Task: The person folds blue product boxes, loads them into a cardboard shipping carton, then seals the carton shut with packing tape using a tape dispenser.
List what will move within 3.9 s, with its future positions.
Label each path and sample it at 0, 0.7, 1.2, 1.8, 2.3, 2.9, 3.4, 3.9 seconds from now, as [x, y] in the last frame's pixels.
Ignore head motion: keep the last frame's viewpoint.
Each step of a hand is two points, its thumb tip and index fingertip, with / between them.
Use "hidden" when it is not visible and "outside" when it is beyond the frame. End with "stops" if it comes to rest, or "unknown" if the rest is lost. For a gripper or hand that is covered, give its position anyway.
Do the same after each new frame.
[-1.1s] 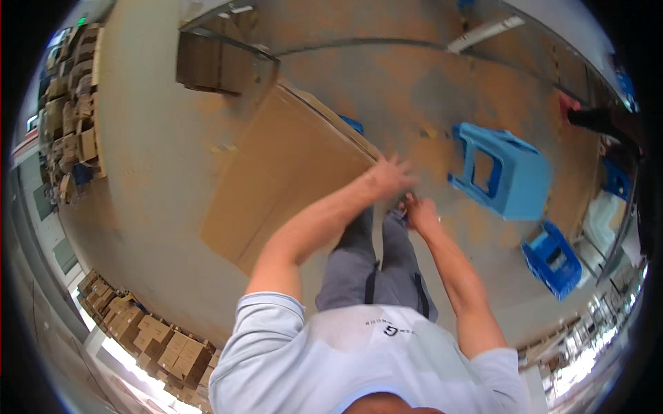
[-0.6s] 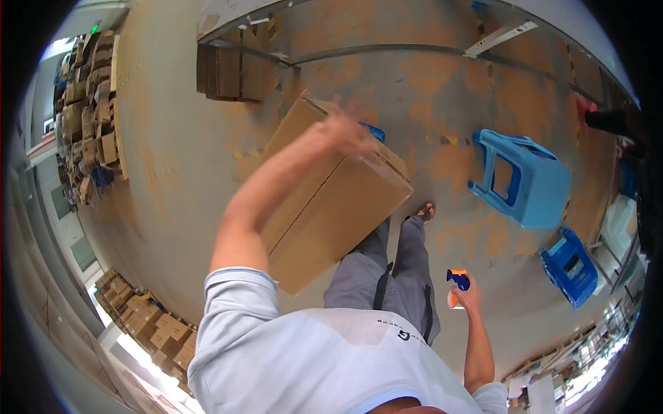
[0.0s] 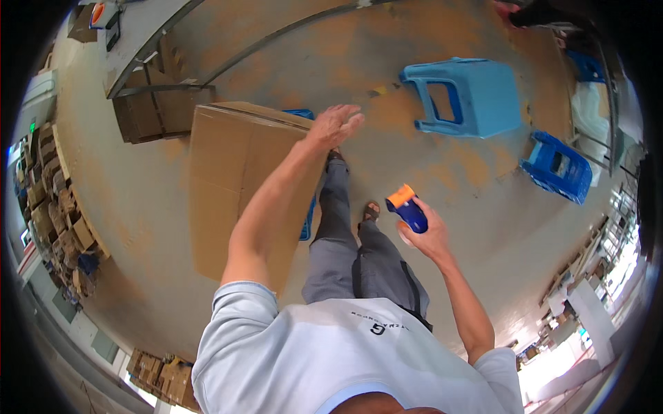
brown cardboard shipping carton: [249, 186] [249, 186] [249, 186] [249, 186] [249, 186] [249, 186] [259, 198] [266, 197]
blue and orange tape dispenser: [408, 211] [382, 254] [271, 280] [247, 278] [315, 306] [326, 269] [397, 268] [406, 248]
left hand: [354, 119]/[349, 112] [363, 240]/[366, 233] [247, 255]/[249, 255] [216, 224]/[215, 222] [207, 235]/[204, 226] [302, 257]/[299, 248] [250, 243]/[244, 238] [236, 243]/[237, 232]
right hand: [404, 227]/[418, 200] [399, 259]/[380, 250] [288, 291]/[269, 275] [255, 289]/[243, 271] [323, 315]/[313, 300] [325, 274]/[318, 259] [395, 275]/[399, 254] [404, 258]/[411, 230]

